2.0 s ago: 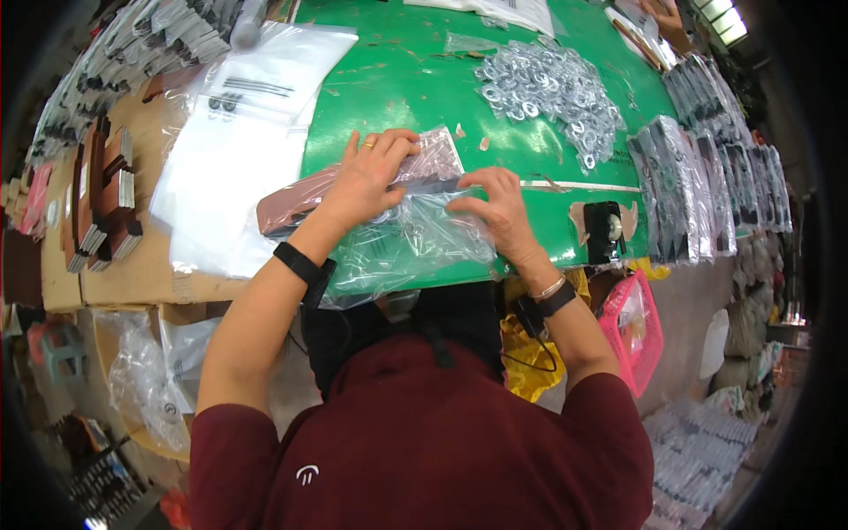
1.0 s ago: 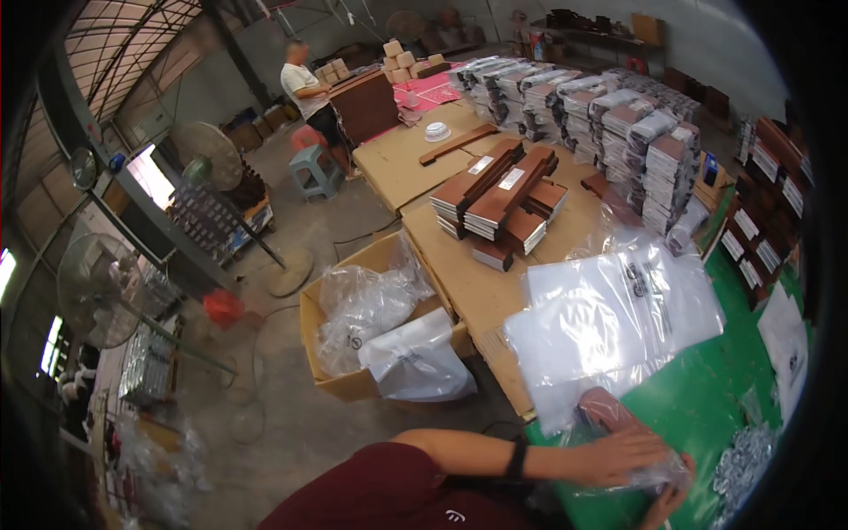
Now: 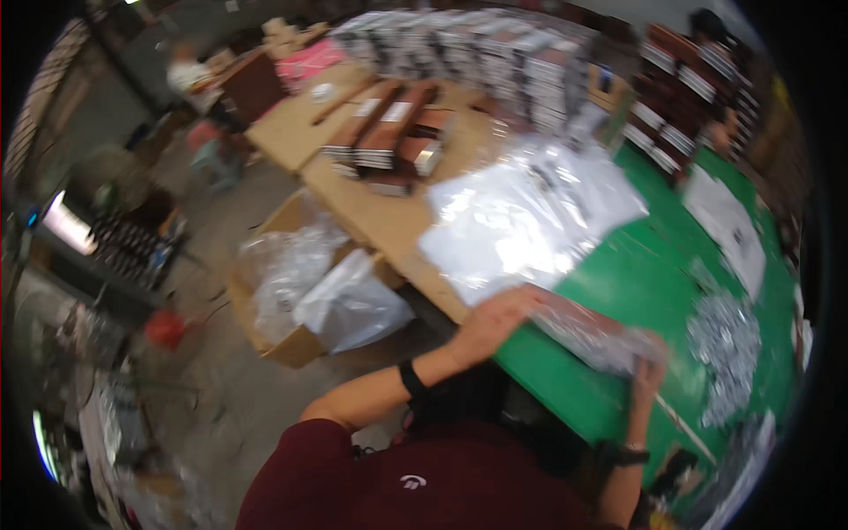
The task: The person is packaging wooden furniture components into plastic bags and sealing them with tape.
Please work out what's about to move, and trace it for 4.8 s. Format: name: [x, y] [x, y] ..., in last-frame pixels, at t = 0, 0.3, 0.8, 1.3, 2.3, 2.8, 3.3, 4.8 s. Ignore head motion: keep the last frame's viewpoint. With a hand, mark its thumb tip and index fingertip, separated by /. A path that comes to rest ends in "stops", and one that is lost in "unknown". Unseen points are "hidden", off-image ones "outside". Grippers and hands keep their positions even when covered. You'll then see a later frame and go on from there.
brown wooden parts in clear plastic bag: [590, 334] [585, 334] [574, 333] [571, 323] [572, 332] [566, 330] [563, 323] [572, 350]
left hand: [525, 312]/[537, 308] [539, 250]/[541, 261] [531, 254]/[531, 260] [593, 355]/[620, 309] [611, 330]/[604, 327] [613, 318]/[608, 318] [611, 319]/[602, 317] [597, 364]/[629, 362]
right hand: [641, 356]/[644, 340] [625, 357]/[630, 342] [615, 360]/[620, 345] [622, 349]/[627, 336] [627, 335]/[632, 335] [631, 325]/[627, 331] [634, 319]/[630, 323] [632, 371]/[630, 354]

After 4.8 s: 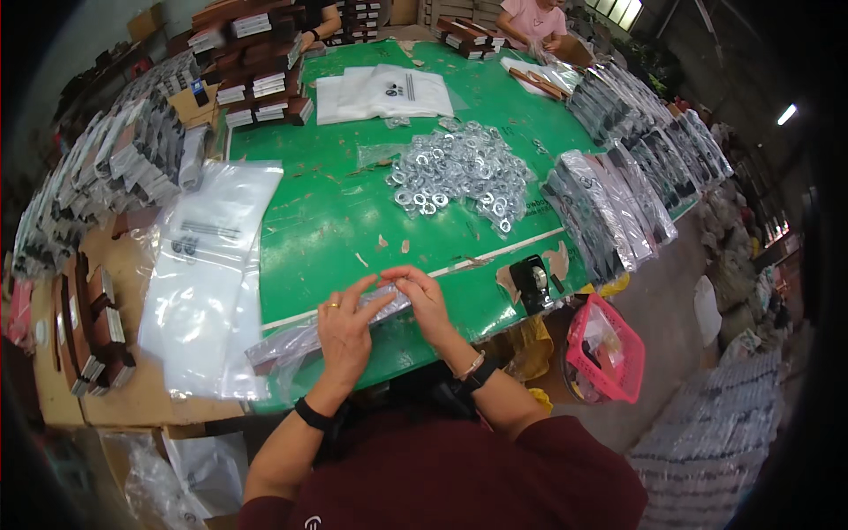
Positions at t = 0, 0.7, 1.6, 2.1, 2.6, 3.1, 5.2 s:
brown wooden parts in clear plastic bag: [331, 327] [325, 323] [322, 326] [351, 319] [480, 285] [478, 295] [410, 321]
left hand: [362, 311]/[382, 281] [386, 305]/[377, 294] [360, 327]/[368, 292] [375, 321]/[388, 290] [495, 293]/[518, 265] [498, 304]/[524, 277] [447, 319]/[471, 304]
right hand: [397, 280]/[380, 272] [402, 268]/[388, 262] [384, 268]/[368, 257] [531, 287]/[552, 269] [522, 284]/[535, 270] [535, 313]/[536, 306] [488, 313]/[491, 302]

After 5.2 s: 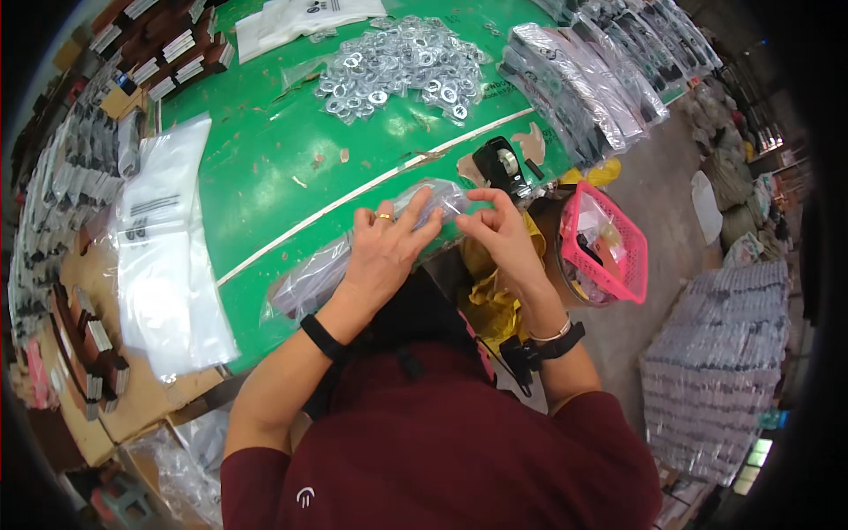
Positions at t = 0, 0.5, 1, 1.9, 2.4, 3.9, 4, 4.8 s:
brown wooden parts in clear plastic bag: [368, 245] [362, 235] [345, 230] [340, 228] [347, 240] [344, 230] [344, 229] [351, 203]
left hand: [412, 235]/[435, 214] [403, 229]/[416, 191] [397, 212]/[385, 174] [268, 251]/[272, 245] [282, 268]/[283, 264] [269, 256]/[275, 251] [268, 253]/[274, 255] [306, 276]/[309, 267]
right hand: [456, 221]/[460, 208] [437, 208]/[454, 188] [409, 219]/[387, 152] [407, 219]/[382, 143] [413, 226]/[400, 164] [417, 216]/[406, 164] [418, 217]/[407, 167] [412, 171]/[395, 143]

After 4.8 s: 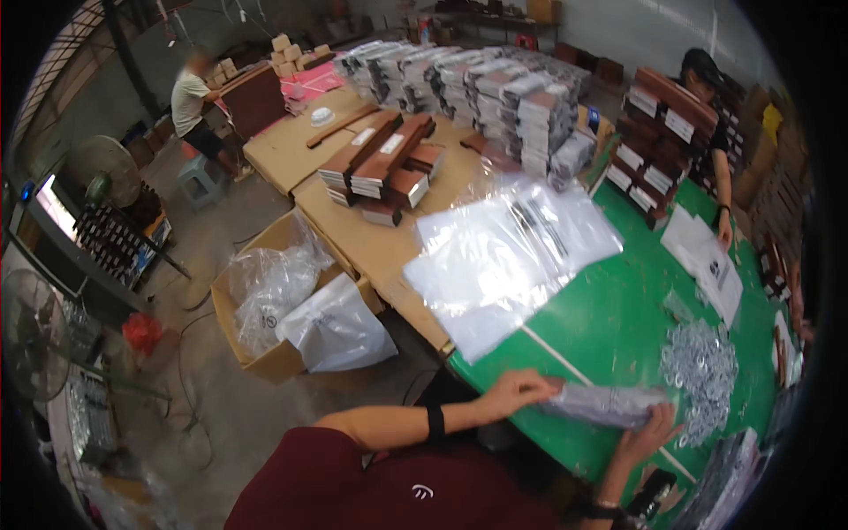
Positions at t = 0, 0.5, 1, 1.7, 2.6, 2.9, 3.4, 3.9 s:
brown wooden parts in clear plastic bag: [607, 404] [599, 419] [606, 420] [605, 417] [604, 421] [611, 423] [614, 426] [618, 427]
left hand: [548, 395]/[553, 394] [533, 427]/[541, 423] [539, 420]/[544, 416] [540, 418]/[546, 415] [539, 420]/[544, 416] [546, 420]/[551, 416] [552, 430]/[570, 388] [557, 430]/[576, 413]
right hand: [634, 431]/[654, 412] [613, 453]/[638, 431] [621, 520]/[649, 524] [646, 494]/[660, 496] [622, 516]/[622, 516] [604, 509]/[602, 509] [566, 426]/[564, 430] [565, 435]/[565, 439]

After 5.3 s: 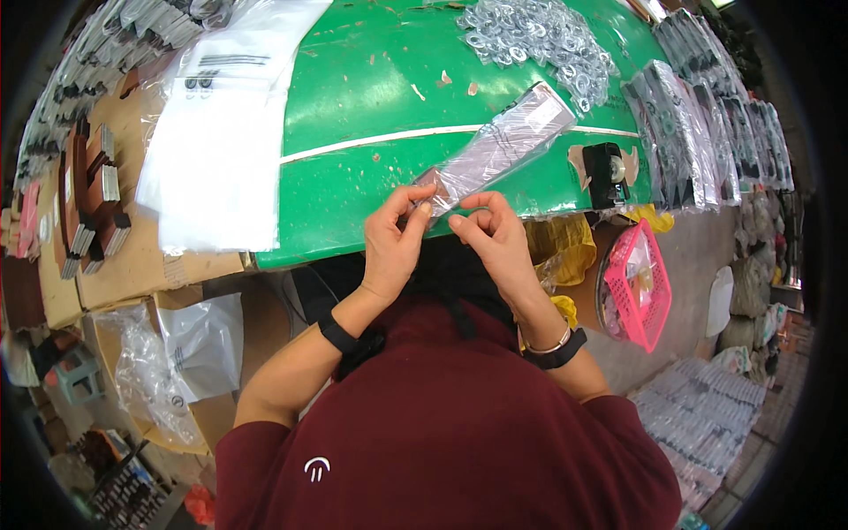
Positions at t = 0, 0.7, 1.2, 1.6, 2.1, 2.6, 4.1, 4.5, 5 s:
brown wooden parts in clear plastic bag: [493, 150] [489, 147] [466, 127] [455, 124] [462, 116] [455, 122] [427, 154] [428, 154] [418, 136]
left hand: [428, 209]/[433, 194] [409, 195]/[415, 183] [382, 191]/[394, 182] [369, 176]/[364, 160] [479, 155]/[484, 88] [478, 147]/[491, 86] [455, 151]/[456, 115] [450, 151]/[454, 132] [435, 110]/[434, 107]
right hand: [453, 219]/[460, 210] [441, 209]/[464, 204] [428, 198]/[441, 183] [578, 193]/[594, 183] [597, 187]/[617, 181] [607, 226]/[609, 219] [463, 135]/[464, 144] [464, 150]/[471, 148] [453, 137]/[470, 135]

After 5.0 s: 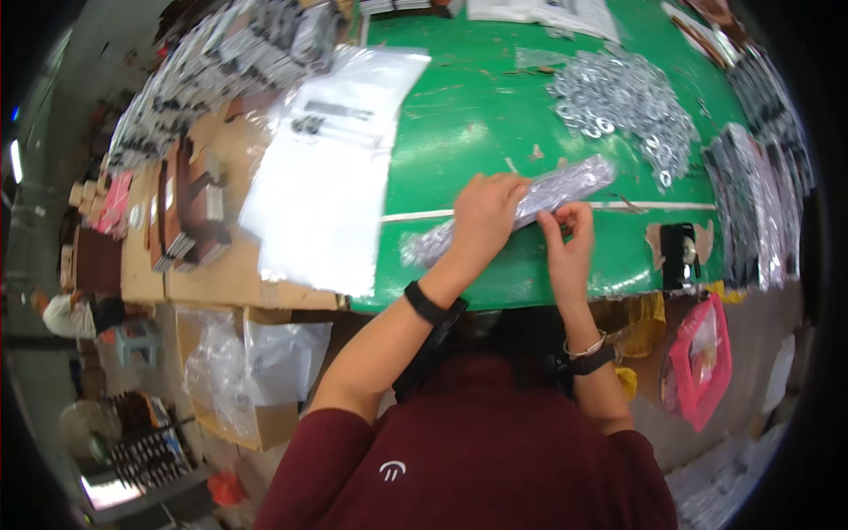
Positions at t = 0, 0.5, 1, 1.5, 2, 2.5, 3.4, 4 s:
brown wooden parts in clear plastic bag: [510, 209] [513, 181] [481, 180] stops
left hand: [526, 190]/[525, 185] [490, 154]/[488, 144] [447, 283]/[455, 261] [448, 284]/[454, 259] [441, 288]/[449, 265] [441, 291]/[450, 265] [463, 301]/[473, 269] [464, 296]/[475, 267]
right hand: [541, 215]/[556, 213] [544, 220]/[550, 210] [545, 246]/[545, 238] [546, 247]/[547, 242] [533, 255]/[535, 249] [533, 261]/[533, 254] [550, 260]/[551, 248] [553, 252]/[555, 240]

